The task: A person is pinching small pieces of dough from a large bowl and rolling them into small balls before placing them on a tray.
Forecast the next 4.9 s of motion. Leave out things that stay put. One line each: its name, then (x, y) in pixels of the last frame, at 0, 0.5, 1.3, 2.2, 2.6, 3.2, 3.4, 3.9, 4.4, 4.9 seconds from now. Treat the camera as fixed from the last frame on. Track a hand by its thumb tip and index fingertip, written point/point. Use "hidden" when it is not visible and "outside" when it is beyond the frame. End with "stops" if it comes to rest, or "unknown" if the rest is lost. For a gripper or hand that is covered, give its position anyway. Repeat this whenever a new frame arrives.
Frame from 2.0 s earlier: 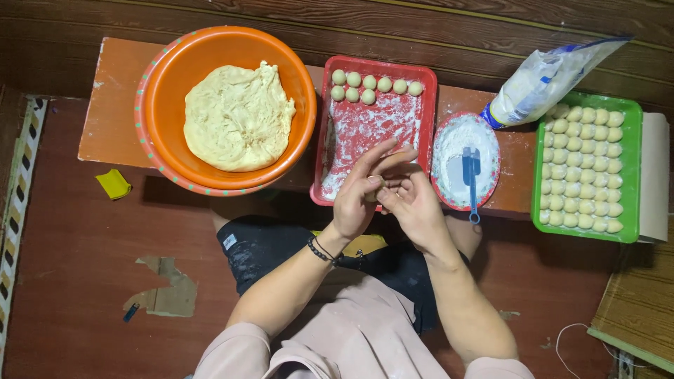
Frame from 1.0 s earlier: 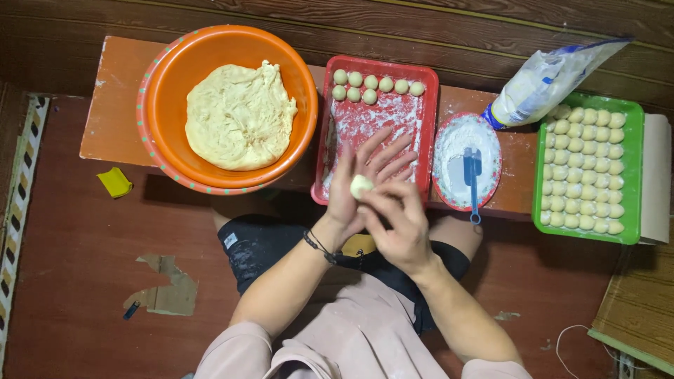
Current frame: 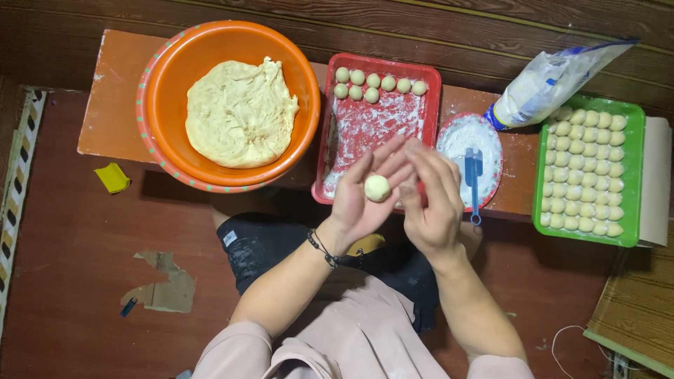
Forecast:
left hand: (371, 146)/(402, 134) (364, 153)/(387, 155) (360, 150)/(379, 131) (379, 167)/(385, 146) (357, 149)/(388, 136) (358, 147)/(393, 138) (359, 148)/(395, 140) (361, 145)/(395, 139) (365, 151)/(385, 150) (382, 173)/(396, 140)
right hand: (399, 184)/(405, 151) (429, 200)/(422, 143) (421, 199)/(416, 154) (435, 170)/(433, 145) (366, 205)/(372, 172) (370, 213)/(378, 181) (380, 209)/(402, 166) (365, 219)/(373, 185) (398, 199)/(412, 165) (368, 208)/(388, 169)

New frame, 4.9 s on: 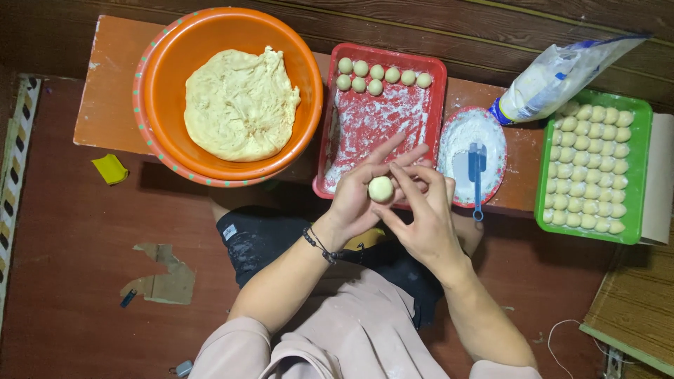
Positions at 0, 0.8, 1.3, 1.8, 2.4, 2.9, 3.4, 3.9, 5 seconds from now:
small dough ball: (381, 189) (401, 141) (389, 89) stops
left hand: (387, 169)/(401, 135) (311, 135)/(315, 114) (292, 121)/(293, 104) (294, 118)/(295, 105) (304, 118)/(302, 134) (307, 137)/(304, 118) (308, 162)/(289, 155) (237, 118)/(227, 94) (208, 123)/(209, 104)
right hand: (372, 204)/(393, 165) (392, 152)/(397, 136) (385, 98)/(388, 79) (384, 100)/(397, 90) (396, 114)/(394, 109) (437, 169)/(435, 154) (414, 175)/(411, 167) (316, 150)/(306, 130) (283, 93)/(285, 90)

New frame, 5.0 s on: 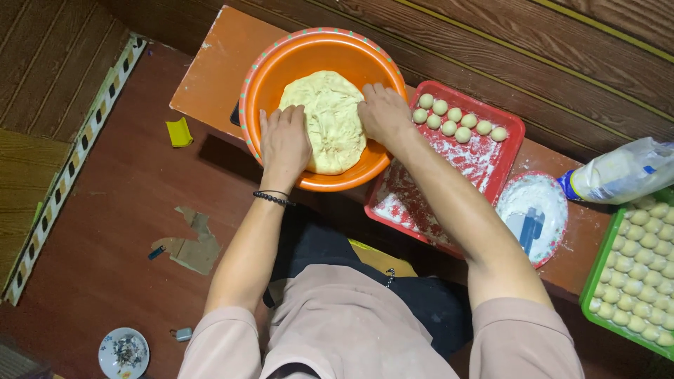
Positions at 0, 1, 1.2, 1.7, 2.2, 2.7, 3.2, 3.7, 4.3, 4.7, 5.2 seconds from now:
small piece of dough: hidden hidden hidden (380, 115) (468, 186) (479, 209) (453, 202) (456, 232) (463, 230) (460, 223) (448, 232)
left hand: (298, 125)/(303, 108) (360, 110)/(362, 64) (365, 105)/(364, 86) (366, 91)/(357, 101) (393, 108)/(389, 69) (481, 212)/(486, 199) (480, 201)/(489, 191) (476, 210)/(484, 183) (470, 231)/(477, 216) (462, 204)/(475, 205) (472, 246)/(479, 230)
right hand: (366, 114)/(369, 111) (361, 108)/(355, 90) (363, 106)/(353, 88) (379, 120)/(377, 108) (472, 194)/(486, 172) (471, 219)/(497, 200) (470, 238)/(476, 218) (487, 232)/(503, 203) (518, 212)/(527, 181) (453, 233)/(471, 210) (458, 241)/(462, 230)

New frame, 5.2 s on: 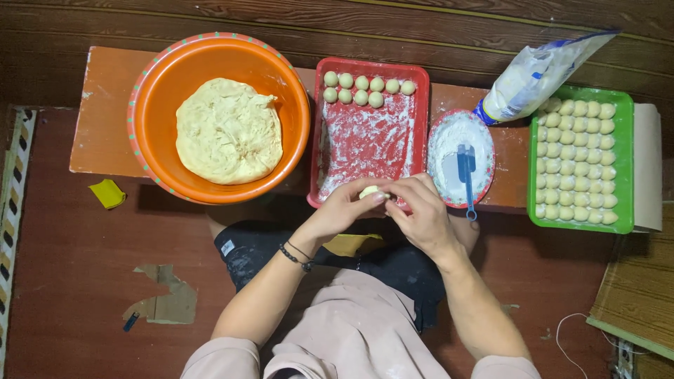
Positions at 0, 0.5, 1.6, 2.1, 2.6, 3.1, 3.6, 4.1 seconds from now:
small piece of dough: (370, 194) (355, 178) hidden hidden hidden (396, 187) (392, 185) (398, 187)
left hand: (392, 198)/(397, 181) (370, 180)/(372, 171) (207, 132)/(196, 111) (342, 149)/(343, 116) (346, 197)/(368, 156) (402, 184)/(403, 174) (402, 193)/(394, 170) (397, 198)/(395, 185)
right hand: (383, 199)/(381, 187) (387, 187)/(385, 183) (266, 136)/(248, 122) (326, 174)/(331, 119) (344, 205)/(352, 158) (401, 190)/(403, 164) (402, 189)/(402, 177) (405, 182)/(405, 174)

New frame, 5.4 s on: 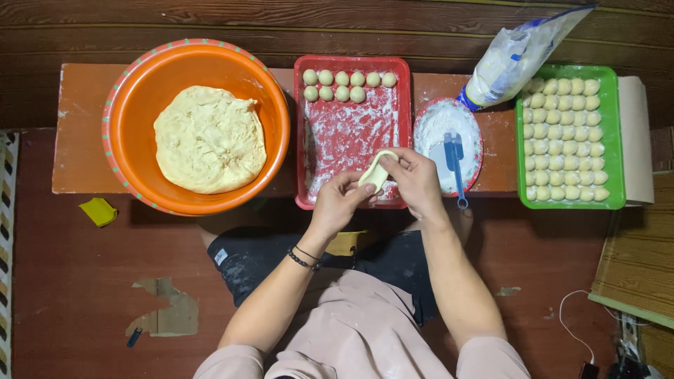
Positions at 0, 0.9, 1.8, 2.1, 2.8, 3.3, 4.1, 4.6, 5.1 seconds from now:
small piece of dough: (377, 172) (364, 172) (370, 176) (367, 179) (376, 176) (380, 180) (360, 187) (363, 183) (369, 178)
left hand: (374, 186)/(370, 173) (368, 182)/(364, 163) (354, 174)/(360, 169) (376, 189)/(381, 178) (378, 187)/(384, 176) (379, 196)/(385, 184) (372, 196)/(367, 160) (379, 195)/(378, 170) (369, 192)/(357, 152)
right hand: (381, 159)/(380, 149) (374, 179)/(374, 165) (381, 176)/(373, 165) (369, 179)/(369, 151) (365, 181)/(362, 158) (379, 159)/(369, 155) (365, 195)/(365, 180) (371, 178)/(371, 172) (370, 164)/(371, 157)

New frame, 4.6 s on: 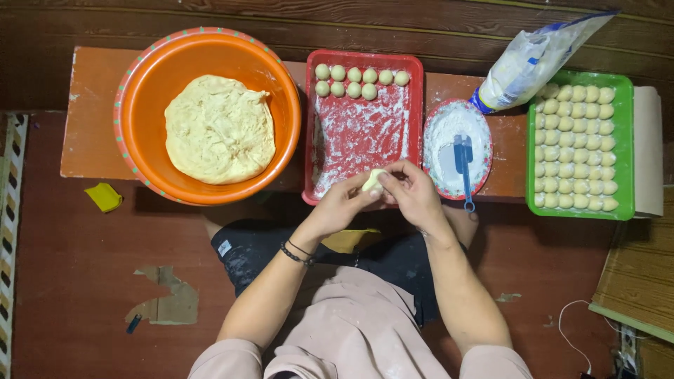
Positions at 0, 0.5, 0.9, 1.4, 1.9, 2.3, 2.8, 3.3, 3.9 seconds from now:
small piece of dough: (374, 180) (380, 176) (383, 175) (376, 166) (375, 161) (370, 156) (364, 166) (369, 176) (380, 154)
left hand: (390, 193)/(390, 168) (380, 190)/(369, 149) (382, 187)/(366, 146) (372, 174)/(361, 146) (365, 148)/(372, 135) (376, 152)/(365, 124) (366, 175)/(353, 127) (372, 186)/(368, 165) (383, 162)/(379, 145)
right hand: (381, 176)/(382, 170) (382, 161)/(384, 155) (385, 148)/(377, 150) (374, 150)/(368, 145) (372, 153)/(368, 134) (380, 176)/(372, 134) (373, 175)/(373, 162) (375, 186)/(376, 165) (384, 166)/(388, 144)

